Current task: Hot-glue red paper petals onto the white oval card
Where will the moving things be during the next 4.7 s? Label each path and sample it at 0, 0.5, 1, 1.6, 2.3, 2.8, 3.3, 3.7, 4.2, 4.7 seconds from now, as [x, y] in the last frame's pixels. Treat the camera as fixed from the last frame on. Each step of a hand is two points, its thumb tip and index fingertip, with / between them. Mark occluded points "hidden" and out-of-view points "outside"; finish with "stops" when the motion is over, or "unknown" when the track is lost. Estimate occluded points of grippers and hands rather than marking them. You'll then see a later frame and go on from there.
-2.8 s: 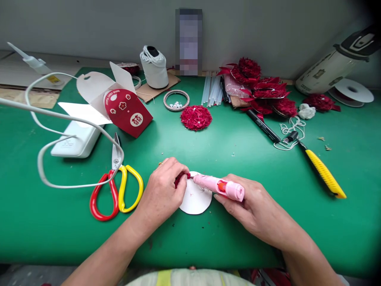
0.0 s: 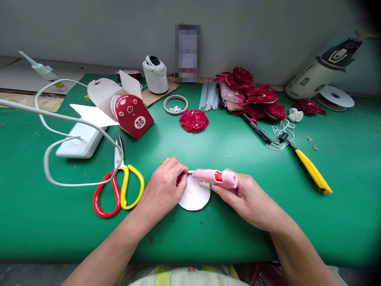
pink hot glue gun: [215, 177] [217, 177] [217, 179] [216, 179] [214, 178] [227, 177] [243, 158] [240, 158] [240, 158] [238, 162]
left hand: [184, 173]/[189, 177] [184, 173]/[188, 177] [183, 173]/[188, 177] [184, 173]/[188, 177] [183, 174]/[187, 177] [183, 175]/[187, 177] [180, 164]/[184, 165] [173, 162]/[181, 157] [175, 168]/[180, 155] [164, 162]/[169, 151]
right hand: [213, 186]/[200, 174] [215, 186]/[200, 173] [215, 187]/[200, 173] [214, 188]/[202, 182] [214, 186]/[214, 194] [226, 188]/[208, 175] [238, 165]/[228, 163] [235, 164]/[225, 167] [234, 165]/[225, 167] [231, 165]/[225, 171]

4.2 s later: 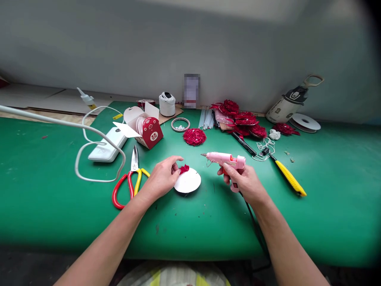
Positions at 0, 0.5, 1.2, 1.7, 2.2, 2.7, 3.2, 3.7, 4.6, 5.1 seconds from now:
left hand: [179, 171]/[183, 162] [171, 165]/[176, 157] [178, 129]/[180, 131] [155, 115]/[159, 118] [147, 133]/[148, 134] [153, 138]/[154, 135] [152, 137]/[152, 134] [149, 136]/[149, 138] [140, 110]/[149, 111] [139, 115]/[139, 113]

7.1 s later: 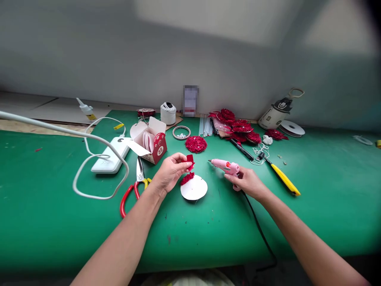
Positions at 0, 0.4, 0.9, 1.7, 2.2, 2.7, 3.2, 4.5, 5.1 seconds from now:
pink hot glue gun: [227, 168] [224, 168] [224, 168] [224, 168] [224, 168] [224, 168] [226, 167] [218, 170] [218, 170]
red paper petal: [190, 160] [197, 166] [195, 165] [194, 161] stops
left hand: [195, 164]/[186, 162] [201, 169]/[193, 167] [199, 169]/[192, 166] [186, 171]/[189, 163] [195, 160]/[196, 163] [195, 160]/[195, 167] [193, 160]/[194, 166] [195, 160]/[197, 167] [195, 160]/[197, 168]
right hand: [226, 178]/[225, 172] [220, 177]/[219, 182] [197, 167]/[198, 170] [196, 159]/[200, 159] [194, 159]/[199, 160] [246, 177]/[246, 171] [226, 173]/[222, 175] [219, 182]/[211, 175] [220, 181]/[214, 183]

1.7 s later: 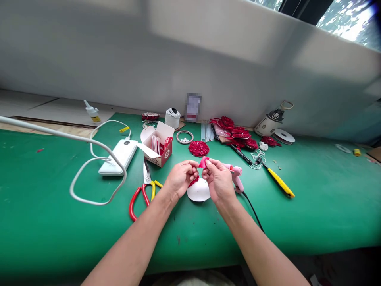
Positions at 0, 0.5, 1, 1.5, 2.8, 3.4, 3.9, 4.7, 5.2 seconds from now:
left hand: [195, 173]/[198, 165] [205, 162]/[204, 165] [204, 162]/[203, 169] [201, 163]/[201, 169] [203, 163]/[204, 169] [203, 162]/[205, 170] [203, 163]/[204, 170] [196, 160]/[199, 162] [200, 164]/[200, 172]
right hand: [206, 161]/[209, 161] [203, 161]/[207, 162] [250, 179]/[249, 173] [230, 175]/[226, 177] [226, 182]/[218, 177] [227, 182]/[221, 184] [227, 182]/[223, 185] [230, 171]/[225, 171] [226, 176]/[222, 177]

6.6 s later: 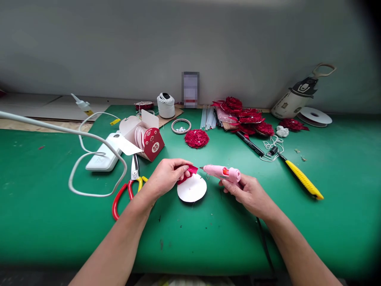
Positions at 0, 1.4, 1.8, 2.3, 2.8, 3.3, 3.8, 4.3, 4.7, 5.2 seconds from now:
red paper petal: [192, 169] [177, 159] [177, 155] [192, 167] [199, 175] [202, 179] [199, 173] [196, 169] [195, 167] [198, 173]
red paper petal: hidden hidden [196, 208] [204, 214] [202, 182] [204, 186] hidden hidden hidden hidden
left hand: [190, 168]/[194, 166] [179, 159]/[175, 160] [176, 156]/[175, 157] [190, 163]/[192, 165] [197, 173]/[203, 179] [202, 178]/[202, 184] [198, 171]/[200, 175] [197, 170]/[195, 172] [195, 167]/[192, 170] [195, 174]/[203, 178]
right hand: [223, 182]/[217, 184] [187, 189]/[181, 188] [198, 210]/[201, 209] [207, 214]/[201, 217] [205, 180]/[202, 174] [206, 181]/[202, 175] [199, 177]/[200, 180] [198, 173]/[199, 179] [197, 171]/[199, 171] [205, 178]/[196, 178]

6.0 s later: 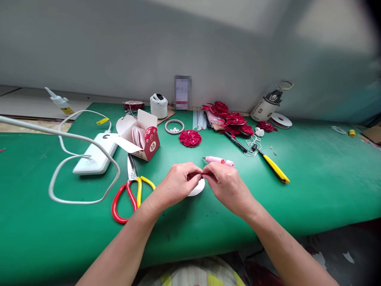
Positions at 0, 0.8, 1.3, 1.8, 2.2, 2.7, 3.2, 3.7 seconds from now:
pink hot glue gun: [221, 162] [221, 162] [221, 162] [229, 158] [235, 161] [234, 160] [235, 161] [233, 163]
red paper petal: [201, 175] [201, 174] [199, 169] [198, 164] [195, 161] [197, 163] stops
left hand: [200, 176]/[206, 179] [201, 175]/[204, 178] [198, 170]/[201, 172] [198, 164]/[199, 166] [196, 161]/[197, 162] [198, 163]/[199, 163] stops
right hand: [206, 173]/[205, 179] [206, 174]/[203, 178] [244, 173]/[243, 168] [223, 166]/[220, 171] [230, 173]/[219, 172] [228, 174]/[215, 167] [228, 174]/[215, 166] [227, 177]/[215, 171]

